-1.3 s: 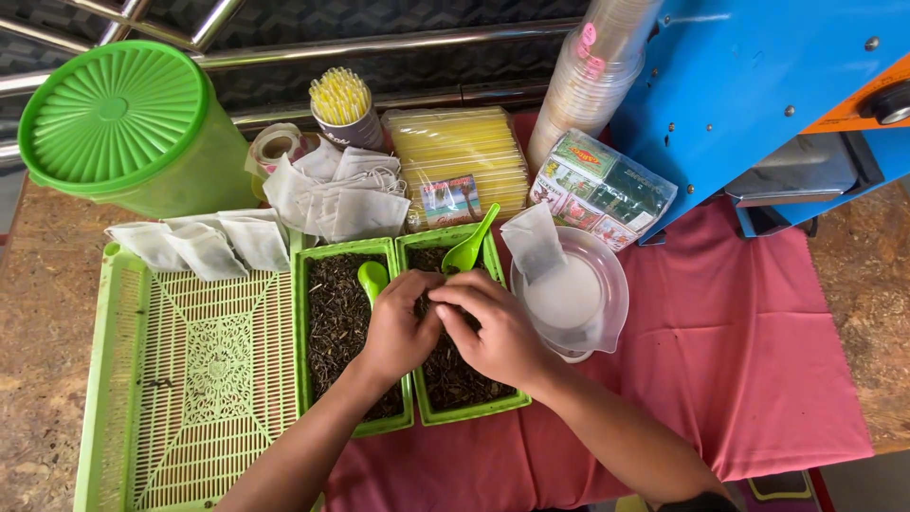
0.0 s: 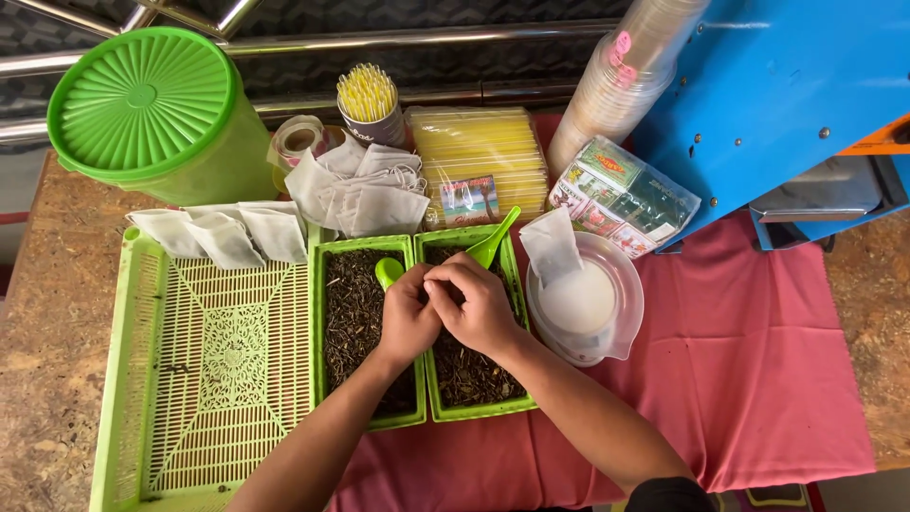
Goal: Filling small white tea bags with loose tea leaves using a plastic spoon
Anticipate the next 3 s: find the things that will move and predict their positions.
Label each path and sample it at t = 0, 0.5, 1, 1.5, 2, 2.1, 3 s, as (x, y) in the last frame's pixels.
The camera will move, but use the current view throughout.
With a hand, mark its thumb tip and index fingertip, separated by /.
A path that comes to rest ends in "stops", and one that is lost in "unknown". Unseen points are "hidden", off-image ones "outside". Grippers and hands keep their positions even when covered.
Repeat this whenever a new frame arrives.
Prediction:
left hand: (439, 281)/(446, 284) (440, 283)/(447, 287) (443, 283)/(449, 286) (415, 264)/(431, 253) (455, 285)/(453, 242) (466, 280)/(453, 251) (490, 270)/(491, 261)
right hand: (430, 279)/(425, 277) (427, 281)/(424, 282) (434, 282)/(427, 278) (420, 327)/(415, 270) (457, 304)/(417, 287) (456, 292)/(439, 328) (496, 251)/(486, 235)

